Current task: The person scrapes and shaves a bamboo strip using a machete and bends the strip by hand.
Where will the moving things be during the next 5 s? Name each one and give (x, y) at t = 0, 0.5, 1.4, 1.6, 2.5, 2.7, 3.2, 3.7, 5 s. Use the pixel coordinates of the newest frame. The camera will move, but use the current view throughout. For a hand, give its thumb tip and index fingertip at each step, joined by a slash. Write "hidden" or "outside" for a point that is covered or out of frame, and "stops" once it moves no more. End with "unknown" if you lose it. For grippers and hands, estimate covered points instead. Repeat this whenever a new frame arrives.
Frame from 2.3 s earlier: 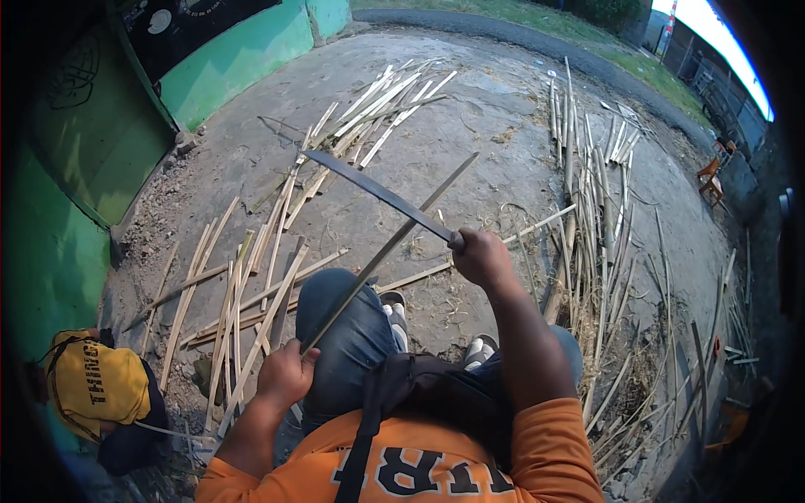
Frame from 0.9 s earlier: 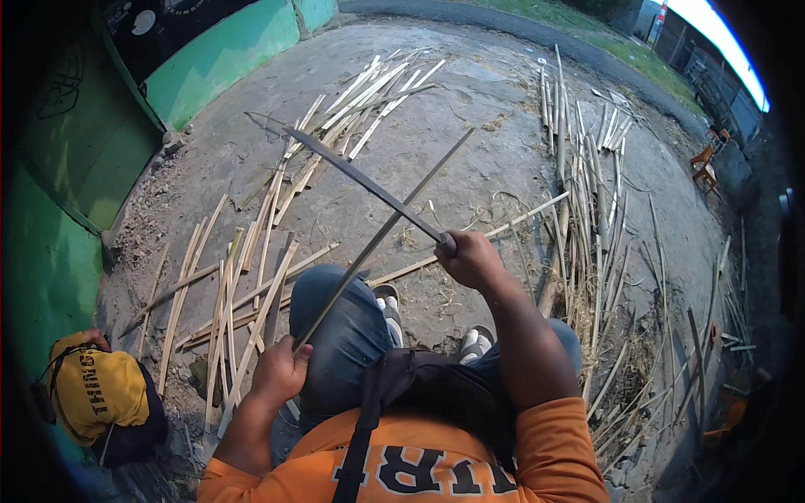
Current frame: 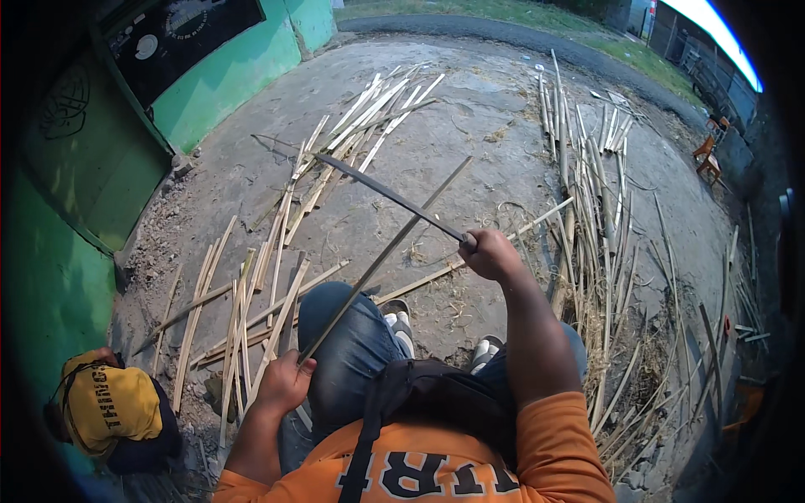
machete with long steel blade: (398, 199) (354, 267) (346, 255) (367, 224) (342, 264) (356, 235) (348, 248) (340, 256) (351, 254)
long thin bamboo strip: (381, 257) (378, 255) (370, 246) (372, 250) (368, 247) (370, 246) (365, 239) (363, 232) (366, 242)
left hand: (317, 358)/(301, 365) (311, 355)/(301, 362) (309, 351)/(312, 363) (307, 350)/(309, 363) (308, 351)/(308, 365) (307, 353)/(305, 363) (303, 349)/(305, 372) (301, 348)/(307, 372) (307, 353)/(306, 370)
right hand: (461, 247)/(465, 246) (435, 267)/(440, 266) (426, 278)/(428, 274) (438, 254)/(441, 257) (418, 274)/(426, 273) (436, 253)/(444, 257) (419, 283)/(431, 267) (421, 270)/(435, 259) (435, 257)/(444, 257)

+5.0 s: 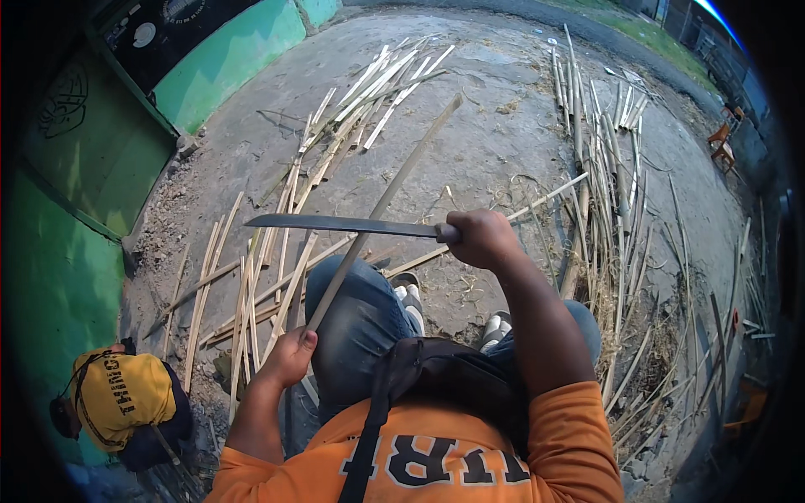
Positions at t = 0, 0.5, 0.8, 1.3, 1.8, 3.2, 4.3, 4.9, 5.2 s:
machete with long steel blade: (361, 225) (353, 243) (424, 156) (382, 191) (348, 261) (353, 237) (357, 205) (361, 244) (350, 246)
long thin bamboo strip: (376, 213) (375, 215) (380, 222) (378, 217) (385, 224) (383, 219) (379, 226) (387, 232) (381, 226)
right hand: (449, 228)/(458, 229) (432, 239)/(450, 238) (475, 207)/(478, 210) (463, 218)/(466, 218) (440, 247)/(444, 245) (438, 236)/(449, 237) (441, 229)/(447, 232) (447, 248)/(451, 247) (436, 248)/(447, 248)

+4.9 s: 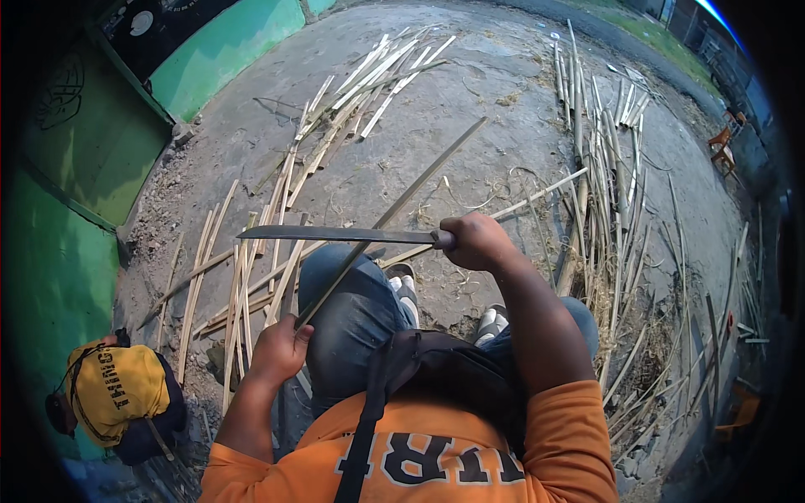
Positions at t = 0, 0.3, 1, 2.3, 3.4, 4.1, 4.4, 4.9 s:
machete with long steel blade: (356, 234) (344, 237) (351, 221) (353, 240) (337, 257) (369, 200) (380, 185) (436, 153)
right hand: (444, 240)/(448, 239) (433, 239)/(444, 239) (434, 231)/(446, 234) (448, 234)/(456, 232) (425, 253)/(437, 245) (459, 223)/(466, 223) (457, 224)/(459, 225) (488, 209)/(489, 208)

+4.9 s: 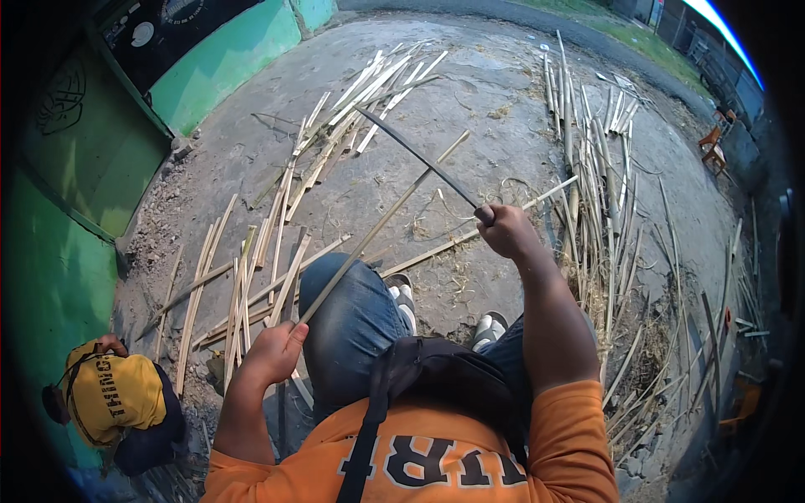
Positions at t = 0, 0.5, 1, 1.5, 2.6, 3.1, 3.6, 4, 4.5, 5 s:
machete with long steel blade: (430, 165) (440, 143) (352, 223) (346, 227) (324, 265) (372, 168) (400, 166) (348, 242) (335, 241) (336, 231)
long thin bamboo strip: (380, 225) (381, 225) (382, 216) (378, 219) (378, 215) (372, 209) (381, 221) (371, 207) (364, 203) (362, 205)
right hand: (481, 216)/(481, 216) (489, 198)/(488, 199) (446, 232)/(448, 234) (437, 232)/(445, 232) (417, 259)/(420, 256) (440, 221)/(447, 222) (467, 217)/(469, 214) (426, 264)/(431, 244) (411, 258)/(426, 242) (414, 254)/(430, 236)

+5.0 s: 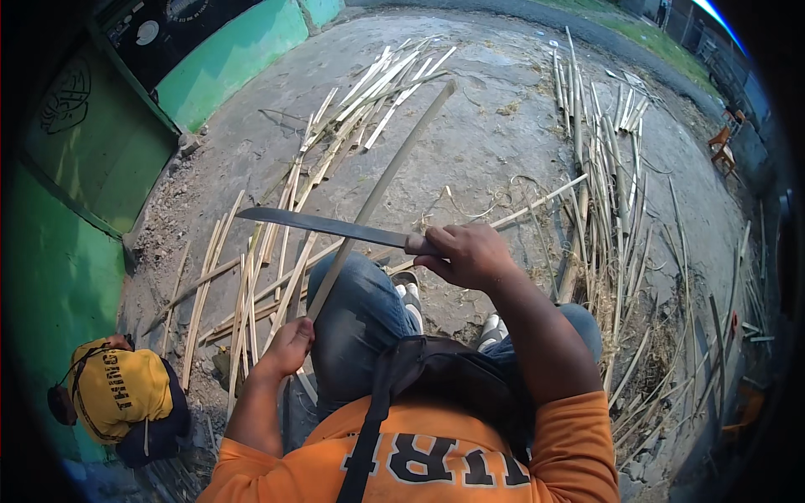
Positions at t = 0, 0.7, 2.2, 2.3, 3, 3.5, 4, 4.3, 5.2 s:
machete with long steel blade: (343, 229) (374, 211) (580, 140) (588, 143) (545, 115) (551, 110) (497, 114) (444, 134) (442, 148)
long thin bamboo strip: (371, 202) (384, 203) (387, 205) (390, 200) (373, 154) (177, 129) (236, 158) (287, 160) (379, 219)
left hand: (308, 316)/(313, 337) (309, 316)/(313, 338) (314, 317)/(309, 330) (314, 316)/(312, 332) (306, 246)/(324, 283) (91, 111)/(148, 91) (210, 172)/(276, 145) (279, 185)/(343, 159) (266, 245)/(231, 198)
right hand: (423, 254)/(439, 236) (458, 230)/(474, 216) (589, 168)/(593, 185) (597, 174)/(598, 191) (523, 167)/(521, 181) (533, 167)/(547, 157) (463, 207)/(478, 187) (432, 246)/(449, 209) (476, 242)/(486, 233)

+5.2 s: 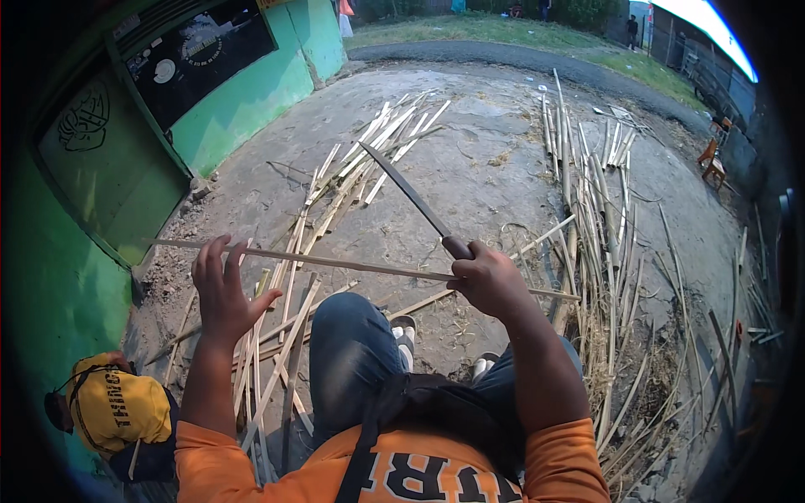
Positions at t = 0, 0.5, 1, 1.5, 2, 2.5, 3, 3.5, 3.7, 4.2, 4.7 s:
machete with long steel blade: (419, 204) (425, 207) (343, 273) (352, 287) (348, 285) (357, 289) (354, 295) (347, 293) (355, 274) (354, 269) (349, 278)
long thin bamboo strip: (365, 267) (378, 291) (397, 263) (380, 264) (343, 247) (379, 254) (380, 270) (378, 272) (380, 271) (381, 266) (384, 263)
left hand: (270, 288)/(242, 246) (264, 326)/(253, 327) (297, 382)/(290, 398) (305, 384)/(296, 395) (290, 367)/(295, 394) (304, 371)/(304, 394) (311, 376)/(307, 390) (314, 377)/(307, 394) (314, 378)/(306, 395) (312, 377)/(307, 392) (307, 374)/(304, 393)
right hand: (452, 284)/(461, 276) (457, 278)/(464, 270) (429, 295)/(409, 267) (417, 317)/(434, 303) (423, 309)/(435, 302) (426, 308)/(436, 307) (428, 307)/(437, 307) (425, 310)/(431, 307) (424, 306)/(433, 303) (431, 302)/(433, 299) (432, 301)/(436, 297)

